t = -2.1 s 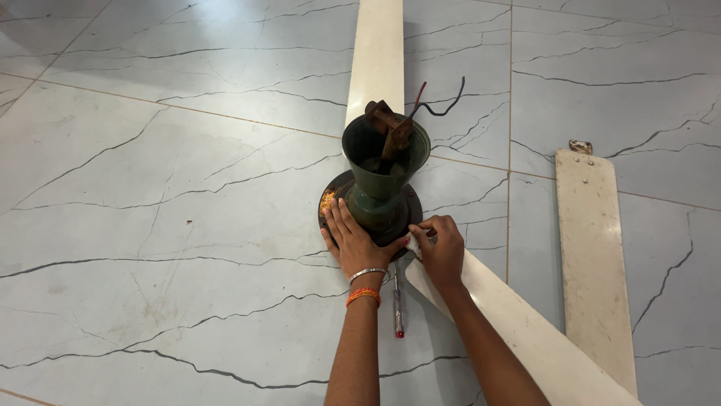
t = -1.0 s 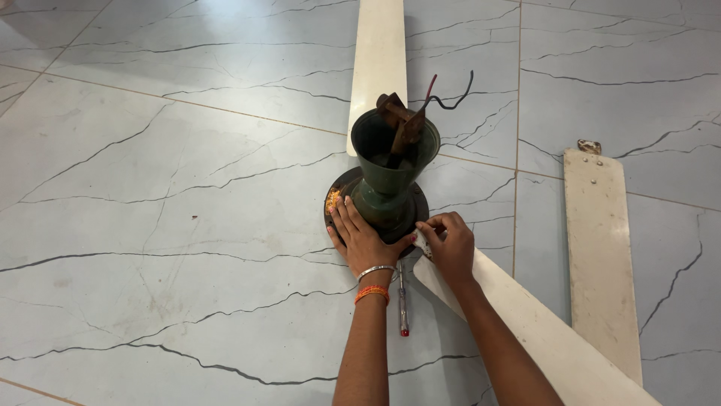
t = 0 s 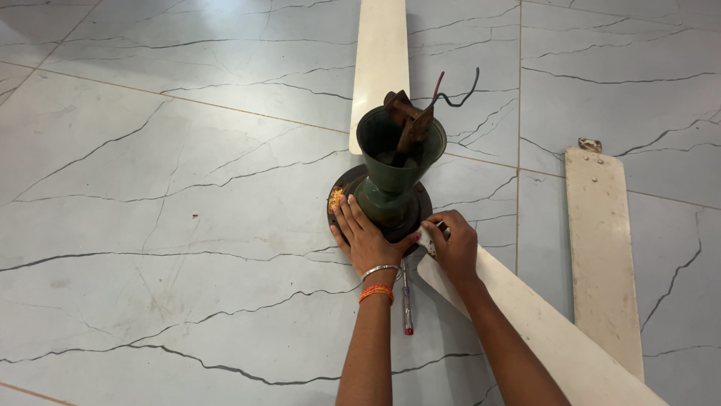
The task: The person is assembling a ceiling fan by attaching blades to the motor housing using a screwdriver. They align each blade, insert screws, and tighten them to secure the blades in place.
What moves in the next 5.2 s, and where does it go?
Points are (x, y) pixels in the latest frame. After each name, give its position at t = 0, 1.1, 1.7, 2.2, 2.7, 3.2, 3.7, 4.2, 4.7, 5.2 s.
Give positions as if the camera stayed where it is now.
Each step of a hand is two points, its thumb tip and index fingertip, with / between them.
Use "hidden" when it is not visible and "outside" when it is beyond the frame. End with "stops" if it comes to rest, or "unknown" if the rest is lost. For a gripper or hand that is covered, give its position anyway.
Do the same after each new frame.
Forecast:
white fan blade with metal bracket: (550, 341) (576, 350) (608, 330) (608, 315) (610, 322) (592, 319) stops
left hand: (420, 236)/(347, 197) (410, 257)/(422, 226) (419, 257)/(419, 232) (413, 264)/(416, 254) (412, 264)/(415, 258) (415, 265)/(419, 247) (422, 257)/(425, 243) (421, 258)/(424, 251) (420, 252)/(422, 248) (421, 249)/(422, 247)
right hand: (423, 221)/(430, 222) (456, 283)/(438, 240) (441, 271)/(443, 238) (430, 227)/(433, 217) (424, 220)/(431, 224) (428, 225)/(428, 220) (423, 224)/(432, 227) (420, 240)/(425, 221) (422, 229)/(430, 228) (424, 238)/(430, 218)

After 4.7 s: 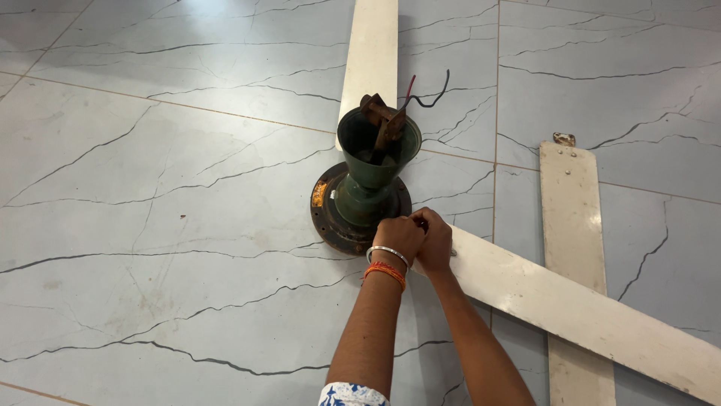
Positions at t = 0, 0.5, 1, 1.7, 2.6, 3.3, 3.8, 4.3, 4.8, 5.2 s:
left hand: (404, 245)/(406, 241) (405, 242)/(406, 240) (410, 237)/(409, 239) (408, 236)/(407, 239) (409, 234)/(408, 233) (409, 232)/(411, 228) (408, 235)/(408, 233) (407, 234)/(406, 219) (411, 233)/(408, 227) (411, 233)/(408, 228)

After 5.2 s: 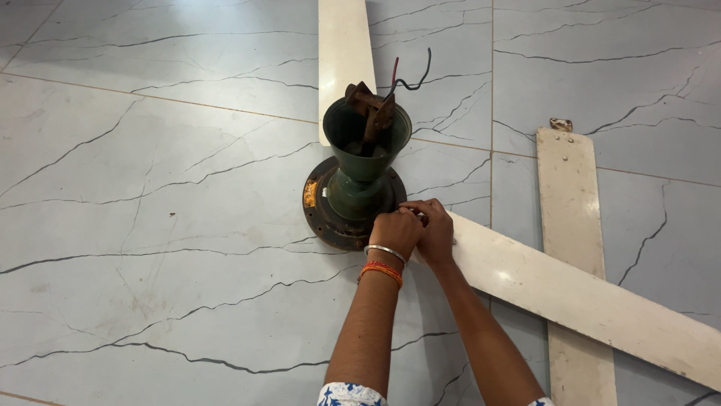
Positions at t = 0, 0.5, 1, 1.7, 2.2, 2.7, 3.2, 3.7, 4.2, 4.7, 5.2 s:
left hand: (405, 229)/(402, 223) (404, 228)/(402, 221) (403, 230)/(403, 209) (402, 234)/(405, 226) (402, 234)/(403, 219) (403, 233)/(405, 223) (405, 231)/(406, 208) (404, 231)/(404, 220) (405, 230)/(405, 207) stops

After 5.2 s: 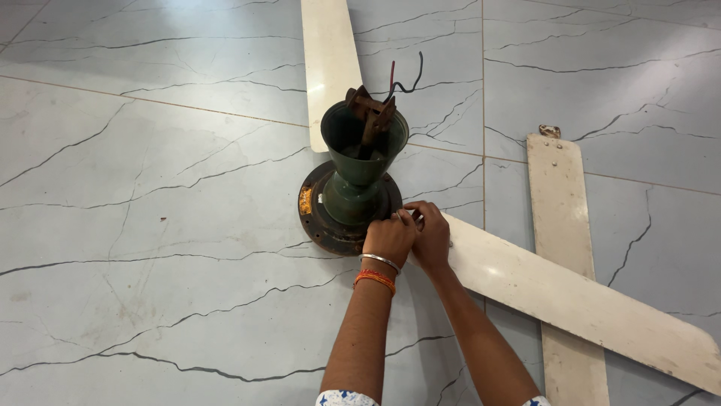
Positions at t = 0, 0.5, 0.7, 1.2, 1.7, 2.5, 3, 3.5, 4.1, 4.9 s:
left hand: (399, 234)/(399, 211) (403, 232)/(400, 213) (400, 233)/(400, 214) (398, 234)/(396, 237) (399, 232)/(397, 219) (397, 233)/(398, 225) (398, 233)/(397, 227) (397, 234)/(397, 238) (396, 234)/(393, 221) (394, 235)/(394, 234)
right hand: (400, 210)/(406, 210) (399, 215)/(405, 214) (399, 214)/(404, 212) (394, 207)/(411, 210) (397, 211)/(403, 211) (399, 213)/(402, 211) (401, 217)/(404, 213) (399, 230)/(399, 214) (397, 211)/(399, 210) (398, 212)/(402, 215)

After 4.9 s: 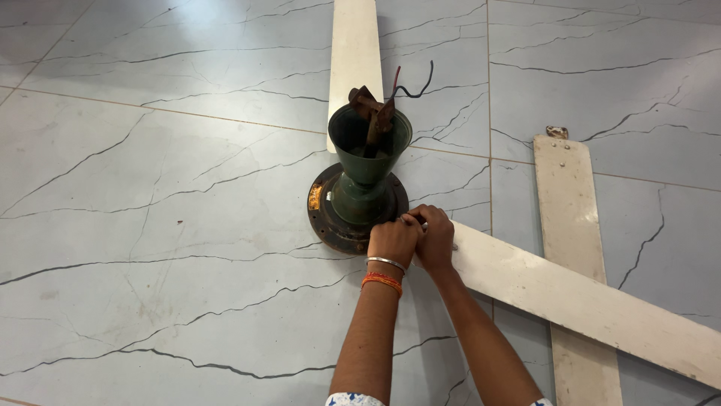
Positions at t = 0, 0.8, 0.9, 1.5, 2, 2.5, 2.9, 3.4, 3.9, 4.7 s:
small dark screw: hidden hidden hidden hidden (414, 235) (423, 224) (402, 233) (369, 287) (366, 280) (366, 280)
left hand: (402, 237)/(402, 236) (404, 236)/(404, 230) (404, 235)/(404, 224) (401, 242)/(402, 242) (395, 244)/(400, 222) (393, 247)/(406, 218) (382, 247)/(391, 232) (359, 289)/(352, 269) (366, 296)/(358, 272) (368, 296)/(359, 269)
right hand: (405, 214)/(409, 217) (409, 221)/(409, 217) (407, 220)/(410, 217) (414, 218)/(416, 211) (417, 223)/(419, 215) (422, 224)/(424, 217) (406, 239)/(410, 230) (372, 283)/(376, 275) (398, 292)/(391, 271) (508, 278)/(498, 259)

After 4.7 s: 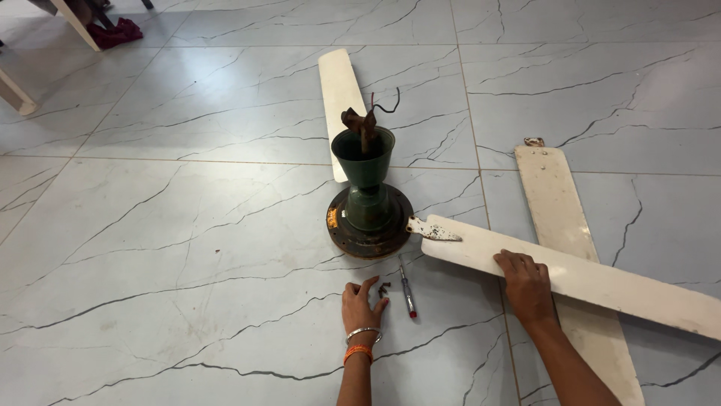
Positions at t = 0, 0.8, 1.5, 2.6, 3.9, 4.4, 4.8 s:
white fan blade with metal bracket: (563, 274) (585, 228) (627, 83) (509, 166) (572, 253) (567, 255) (563, 254)
left hand: (388, 302)/(376, 279) (385, 293)/(374, 280) (470, 246)/(443, 216) (507, 215)/(500, 202) (553, 297)/(547, 267) (521, 294)/(505, 266) (454, 265)/(445, 245)
right hand: (511, 272)/(499, 256) (525, 202)/(515, 191) (639, 77)/(673, 58) (493, 270)/(543, 210) (545, 297)/(585, 259) (547, 308)/(581, 267) (545, 309)/(581, 269)

